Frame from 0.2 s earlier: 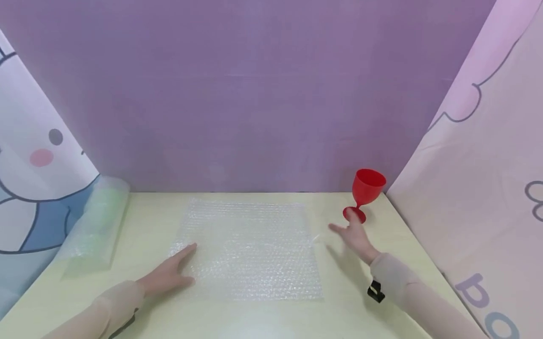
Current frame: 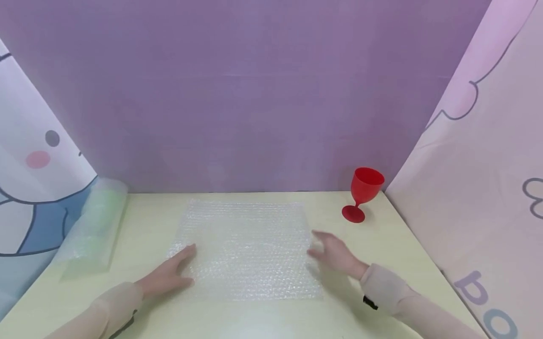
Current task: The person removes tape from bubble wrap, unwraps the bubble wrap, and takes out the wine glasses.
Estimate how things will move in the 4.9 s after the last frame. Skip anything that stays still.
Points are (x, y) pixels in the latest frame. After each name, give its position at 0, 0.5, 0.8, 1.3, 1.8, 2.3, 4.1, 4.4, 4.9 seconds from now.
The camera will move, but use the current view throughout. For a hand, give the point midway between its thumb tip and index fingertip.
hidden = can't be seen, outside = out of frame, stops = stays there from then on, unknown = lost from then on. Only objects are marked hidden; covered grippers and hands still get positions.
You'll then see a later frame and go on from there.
clear bubble wrap sheet: (243, 249) (247, 247) (252, 239) (255, 231) (253, 232) (257, 228) stops
clear bubble wrap sheet: (95, 229) (95, 229) (95, 229) (95, 229) (95, 229) (95, 229) hidden (104, 224) (109, 226)
right hand: (311, 241) (298, 279) (302, 270) (304, 260) (303, 257) (302, 255) (295, 256) stops

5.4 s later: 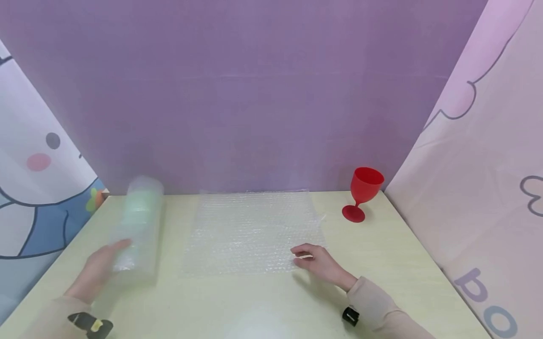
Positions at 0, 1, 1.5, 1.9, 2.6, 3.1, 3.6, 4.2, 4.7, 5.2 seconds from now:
clear bubble wrap sheet: (139, 231) (241, 257) (248, 256) (253, 259) stops
green plastic wine glass: (141, 217) (242, 242) (248, 240) (251, 243) (252, 245) stops
left hand: (122, 238) (220, 266) (234, 267) (239, 274) (241, 276) (247, 240) (254, 240) (256, 240) stops
right hand: (290, 257) (251, 261) (258, 261) (265, 266) (268, 268) (269, 268) (270, 267) (255, 243) (251, 248) (256, 246)

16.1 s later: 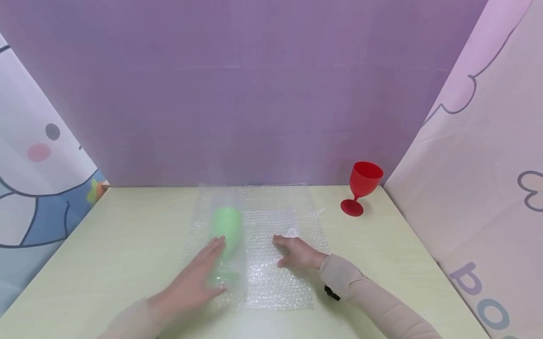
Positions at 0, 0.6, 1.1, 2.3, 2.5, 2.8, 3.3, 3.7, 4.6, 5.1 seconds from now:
clear bubble wrap sheet: (253, 256) (250, 257) (242, 257) (227, 258) stops
green plastic wine glass: (227, 238) (220, 241) (239, 239) stops
left hand: (224, 264) (199, 258) (181, 255) (136, 267) (134, 274) (162, 255) (197, 248) stops

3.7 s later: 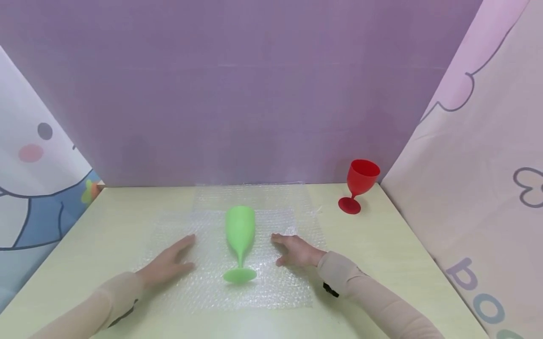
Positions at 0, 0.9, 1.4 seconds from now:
right hand: (271, 251) (269, 224) (242, 216)

